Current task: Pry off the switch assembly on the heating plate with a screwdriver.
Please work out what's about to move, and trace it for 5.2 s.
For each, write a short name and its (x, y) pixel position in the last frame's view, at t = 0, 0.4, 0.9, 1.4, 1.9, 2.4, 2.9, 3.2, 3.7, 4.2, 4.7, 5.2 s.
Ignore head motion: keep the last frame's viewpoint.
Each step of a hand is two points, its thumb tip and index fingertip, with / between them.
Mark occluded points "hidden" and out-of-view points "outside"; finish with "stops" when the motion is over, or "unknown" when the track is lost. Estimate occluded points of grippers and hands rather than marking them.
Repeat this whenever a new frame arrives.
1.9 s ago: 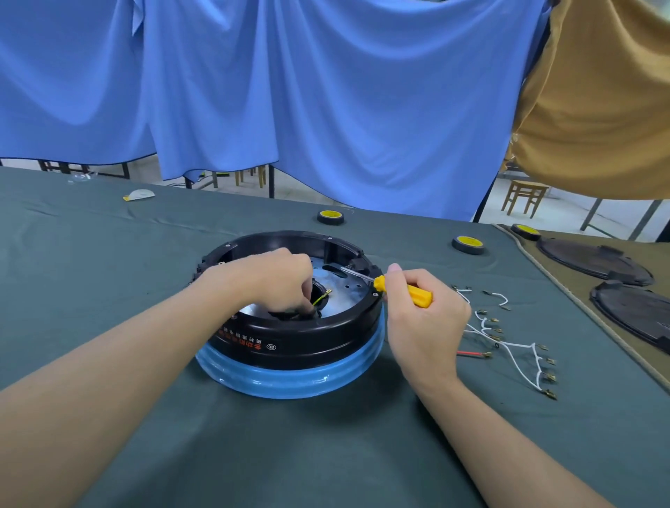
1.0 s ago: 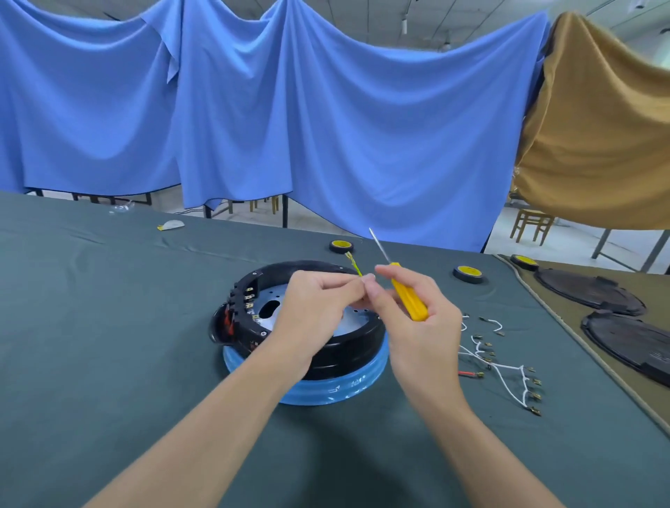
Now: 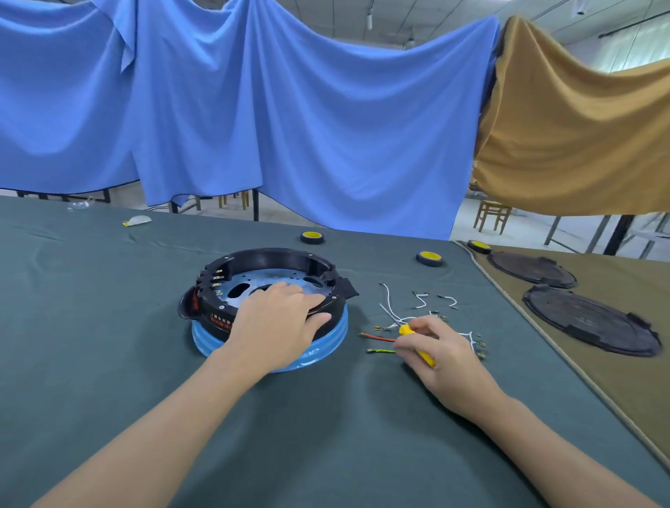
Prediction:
round black and blue heating plate base: (268, 306) (249, 299) (241, 297) (230, 294) (231, 296) (229, 295) (230, 296) (229, 295) (230, 296) (234, 295) stops
yellow-handled screwdriver: (409, 335) (397, 309) (348, 293) (329, 315) (319, 331) (319, 316) (318, 330) (309, 321) (307, 326) (309, 316) (304, 299) (302, 294)
black power socket: (330, 278) (330, 278) (330, 278) (330, 278) (330, 278) (330, 278) (330, 278) (330, 278) (330, 278) (282, 283) (284, 281) (272, 277)
left hand: (327, 305)/(324, 296) (247, 305)/(252, 306) (298, 282)/(271, 304) (297, 300)/(253, 303) (299, 301)/(255, 309) (290, 299)/(245, 314) (286, 309)/(244, 317) (281, 306)/(247, 317) (276, 306)/(245, 318) (281, 305)/(248, 319) (283, 305)/(249, 320) (288, 295)/(250, 317)
right hand: (403, 355)/(398, 351) (390, 312)/(385, 295) (352, 290)/(346, 287) (330, 314)/(324, 313) (311, 329)/(330, 343) (305, 317)/(328, 332) (303, 331)/(345, 345) (294, 322)/(330, 338) (297, 312)/(298, 338) (303, 301)/(308, 325) (310, 296)/(315, 323) (309, 293)/(316, 332)

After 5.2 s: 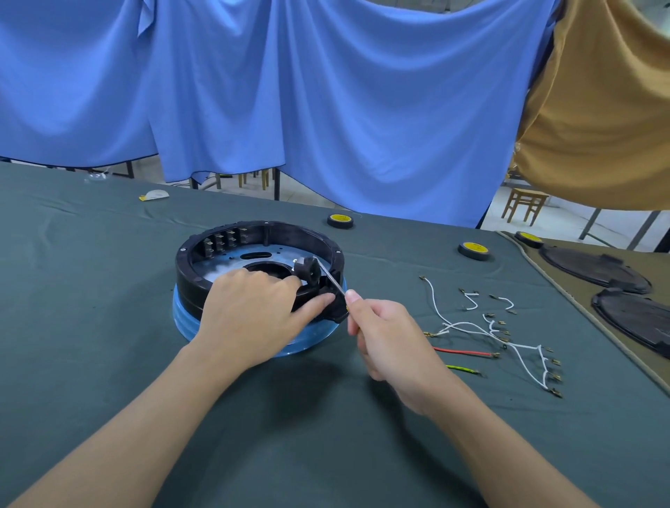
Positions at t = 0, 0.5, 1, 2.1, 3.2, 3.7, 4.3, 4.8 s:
round black and blue heating plate base: (260, 286) (261, 287) (264, 285) (262, 285) (262, 282) (281, 288) (317, 313) (339, 331)
yellow-handled screwdriver: (341, 290) (350, 296) (430, 270) (375, 304) (412, 261) (374, 281) (386, 257) (328, 297)
black power socket: (307, 269) (310, 270) hidden (357, 306) (397, 285) (402, 281) hidden hidden
left hand: (323, 291)/(276, 314) (316, 269)/(279, 300) (358, 298)/(348, 294) (337, 303)/(345, 296) (319, 268)/(307, 282) (223, 255)/(201, 248) (260, 265)/(270, 257) (262, 246)/(289, 264)
right hand: (349, 290)/(357, 338) (352, 291)/(359, 338) (403, 263)/(427, 304) (355, 312)/(349, 302) (401, 262)/(421, 280) (344, 274)/(367, 315) (359, 263)/(404, 284) (325, 281)/(326, 303)

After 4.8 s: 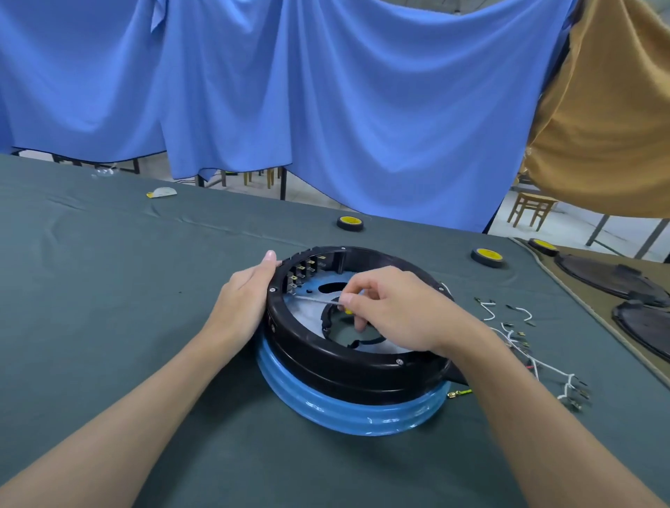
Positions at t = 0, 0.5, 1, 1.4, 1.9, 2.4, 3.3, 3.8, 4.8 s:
round black and blue heating plate base: (354, 341) (361, 348) (353, 363) (356, 361) (359, 360) (360, 360) (360, 359) (363, 361) (345, 336)
yellow-handled screwdriver: (344, 306) (353, 309) (348, 331) (346, 311) (335, 311) (319, 314) (320, 310) (310, 310) (445, 288)
left hand: (276, 250)/(302, 269) (275, 271)/(311, 267) (277, 273)/(313, 270) (286, 265)/(317, 269) (283, 272)/(313, 279) (284, 274)/(308, 273) (282, 271)/(284, 288) (289, 274)/(292, 285) (258, 262)/(275, 249)
right hand: (341, 289)/(342, 312) (333, 309)/(338, 317) (327, 329)/(333, 341) (328, 306)/(335, 322) (324, 303)/(339, 326) (325, 302)/(355, 328) (336, 309)/(340, 333) (317, 310)/(335, 335) (431, 267)/(422, 291)

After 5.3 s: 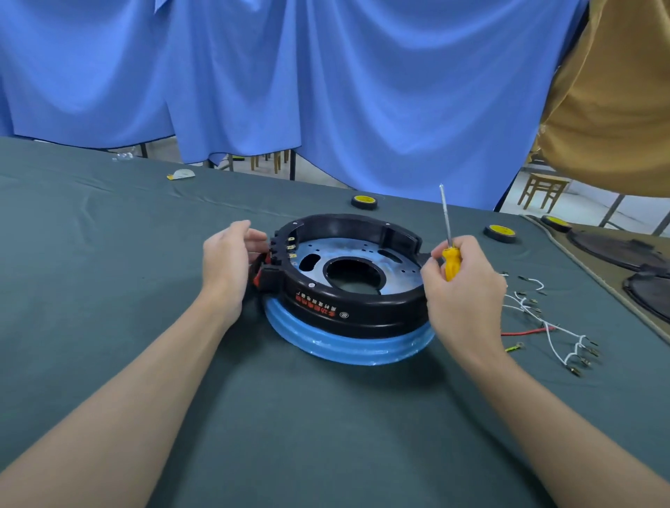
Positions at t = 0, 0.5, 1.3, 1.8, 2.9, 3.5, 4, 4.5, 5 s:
round black and blue heating plate base: (348, 289) (355, 273) (363, 274) (361, 276) (345, 279) (354, 279) (346, 283) (334, 314) (345, 318)
yellow-handled screwdriver: (451, 256) (351, 311) (341, 327) (338, 334) (488, 294) (455, 240) (378, 247) (336, 252) (337, 280)
red and black rocker switch: (260, 280) (260, 280) (279, 296) (254, 354) (458, 311) (461, 317) stops
left hand: (244, 225)/(265, 241) (262, 247)/(275, 247) (273, 256)/(282, 250) (271, 258)/(281, 250) (263, 247)/(257, 241) (259, 234)/(263, 265) (264, 220)/(279, 242) (277, 220)/(281, 240) (272, 228)/(297, 240)
right hand: (436, 261)/(437, 260) (329, 305)/(340, 326) (320, 321)/(340, 337) (290, 338)/(344, 349) (453, 322)/(493, 315) (455, 240)/(475, 274) (363, 238)/(373, 256) (331, 251)/(329, 272) (329, 276)/(334, 298)

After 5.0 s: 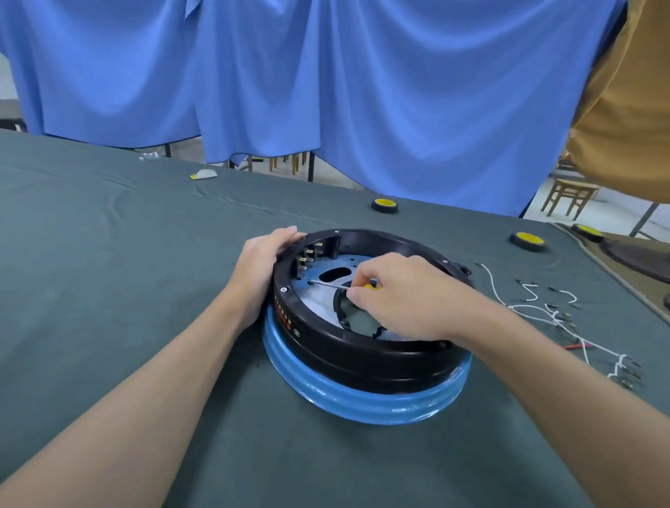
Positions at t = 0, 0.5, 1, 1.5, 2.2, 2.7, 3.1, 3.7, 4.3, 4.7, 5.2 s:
yellow-handled screwdriver: (361, 288) (351, 285) (341, 287) (332, 286) (334, 287) (334, 290) (338, 290) (333, 291) (343, 290) (338, 283) (335, 281)
left hand: (295, 232)/(320, 245) (308, 245)/(321, 249) (309, 246)/(323, 254) (306, 247)/(324, 254) (309, 245)/(328, 253) (307, 246)/(324, 253) (282, 238)/(298, 248) (284, 240)/(308, 262) (289, 238)/(306, 262) (293, 239)/(297, 264) (288, 234)/(311, 264)
right hand: (353, 283)/(357, 306) (343, 279)/(344, 299) (344, 281)/(347, 302) (349, 284)/(359, 302) (352, 285)/(358, 310) (351, 297)/(353, 319) (351, 283)/(358, 306) (345, 290)/(361, 314) (356, 286)/(363, 313) (349, 281)/(351, 303) (346, 280)/(352, 303)

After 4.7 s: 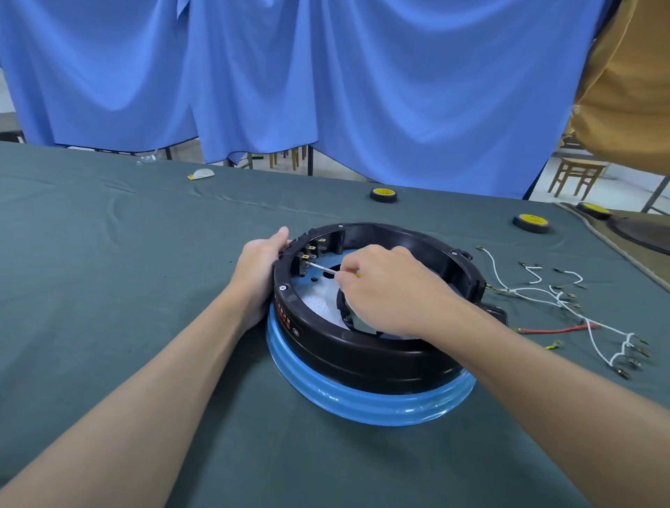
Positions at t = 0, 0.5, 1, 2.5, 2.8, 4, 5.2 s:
round black and blue heating plate base: (375, 324) (372, 323) (360, 304) (358, 259) stops
yellow-handled screwdriver: (335, 272) (331, 270) (405, 226) (341, 306) (338, 310) (355, 303) (368, 288)
red and black rocker switch: (304, 261) (304, 261) (304, 261) (304, 261) (292, 265) (296, 266) (293, 272)
left hand: (288, 231)/(294, 255) (283, 225)/(308, 255) (274, 226)/(294, 249) (262, 218)/(277, 247) (269, 210)/(288, 219) (280, 225)/(296, 231) (285, 223)/(301, 219)
right hand: (345, 269)/(349, 292) (342, 268)/(350, 291) (420, 230)/(420, 261) (330, 307)/(344, 319) (326, 308)/(345, 323) (349, 289)/(358, 312) (369, 271)/(368, 306)

